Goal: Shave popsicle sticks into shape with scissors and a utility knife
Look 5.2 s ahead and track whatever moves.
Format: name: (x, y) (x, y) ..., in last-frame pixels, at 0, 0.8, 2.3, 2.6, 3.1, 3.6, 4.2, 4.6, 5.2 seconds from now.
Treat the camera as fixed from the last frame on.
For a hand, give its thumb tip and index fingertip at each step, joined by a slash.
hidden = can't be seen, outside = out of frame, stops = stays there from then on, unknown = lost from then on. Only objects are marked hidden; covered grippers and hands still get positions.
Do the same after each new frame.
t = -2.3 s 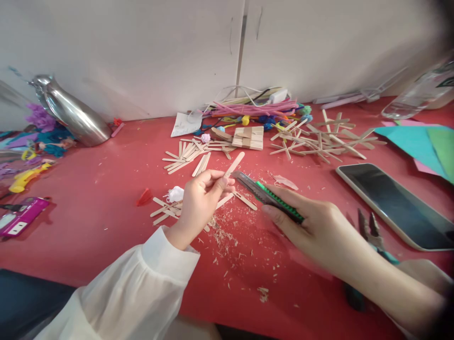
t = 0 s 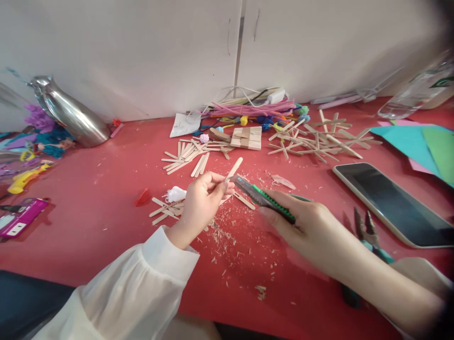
right hand: (264, 208)/(257, 205) (264, 208)/(256, 199) (267, 208)/(257, 193) (272, 212)/(261, 192) (269, 206)/(259, 190) (275, 211)/(262, 192) (264, 207)/(253, 195) (266, 208)/(256, 192) (257, 203)/(264, 221)

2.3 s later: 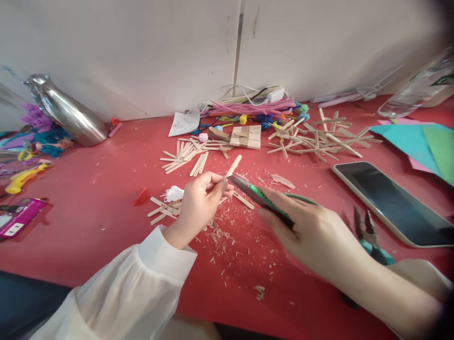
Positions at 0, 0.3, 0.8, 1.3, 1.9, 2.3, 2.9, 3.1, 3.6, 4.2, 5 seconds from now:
right hand: (267, 208)/(256, 193) (271, 211)/(260, 192) (269, 206)/(259, 189) (274, 211)/(262, 192) (263, 207)/(253, 194) (266, 208)/(255, 192) (256, 202)/(264, 221) (259, 201)/(267, 223) (265, 203)/(255, 191) (260, 207)/(260, 215) (259, 208)/(252, 200)

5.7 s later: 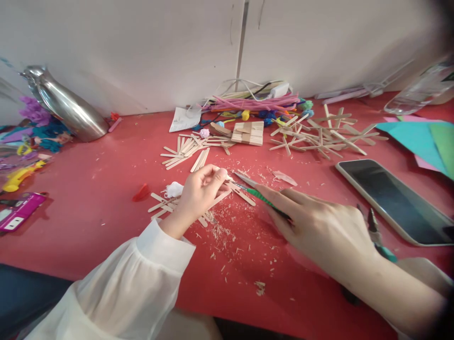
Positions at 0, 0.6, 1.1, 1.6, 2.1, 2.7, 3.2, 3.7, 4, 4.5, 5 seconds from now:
left hand: (227, 170)/(224, 181) (223, 170)/(228, 175) (231, 180)/(229, 191) (226, 180)/(225, 191) (226, 176)/(226, 186) (231, 178)/(231, 180) (231, 182)/(234, 183) (228, 180)/(232, 188) (228, 182)/(230, 191) (228, 182)/(230, 190) (230, 180)/(232, 186)
right hand: (276, 204)/(259, 187) (264, 200)/(266, 213) (275, 202)/(267, 187) (273, 204)/(264, 188) (261, 199)/(271, 221) (266, 203)/(264, 203) (262, 205)/(262, 207) (262, 205)/(262, 203) (260, 208)/(261, 208) (255, 203)/(268, 225) (262, 207)/(260, 205)

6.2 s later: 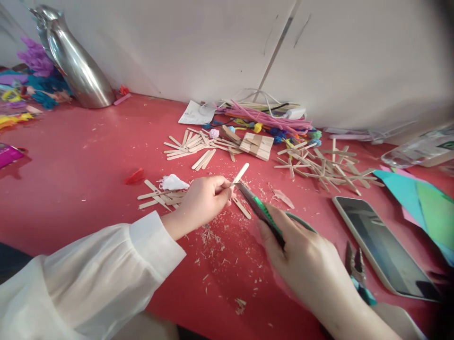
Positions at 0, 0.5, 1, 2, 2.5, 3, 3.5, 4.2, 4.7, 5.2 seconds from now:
left hand: (233, 189)/(232, 197) (235, 188)/(234, 195) (234, 184)/(231, 190) (232, 185)/(231, 194) (231, 187)/(231, 194) (231, 186)/(229, 194) (230, 186)/(229, 194) (229, 188)/(223, 202) (228, 187)/(228, 200) (229, 187)/(229, 195)
right hand: (264, 221)/(261, 209) (260, 220)/(256, 209) (266, 224)/(258, 199) (263, 227)/(257, 196) (265, 227)/(258, 198) (263, 228)/(257, 197) (263, 228)/(257, 196) (264, 229)/(253, 198) (267, 231)/(251, 200) (265, 226)/(253, 194)

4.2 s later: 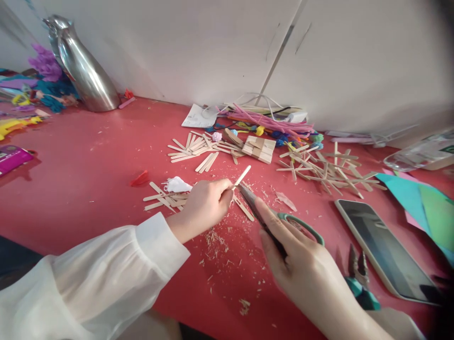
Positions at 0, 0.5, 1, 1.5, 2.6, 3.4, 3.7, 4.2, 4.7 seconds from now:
left hand: (233, 190)/(227, 204) (232, 190)/(232, 202) (233, 190)/(233, 197) (234, 188)/(235, 197) (234, 189)/(234, 196) (231, 193)/(232, 203) (233, 194)/(233, 204) (232, 191)/(229, 203) (230, 192)/(228, 204)

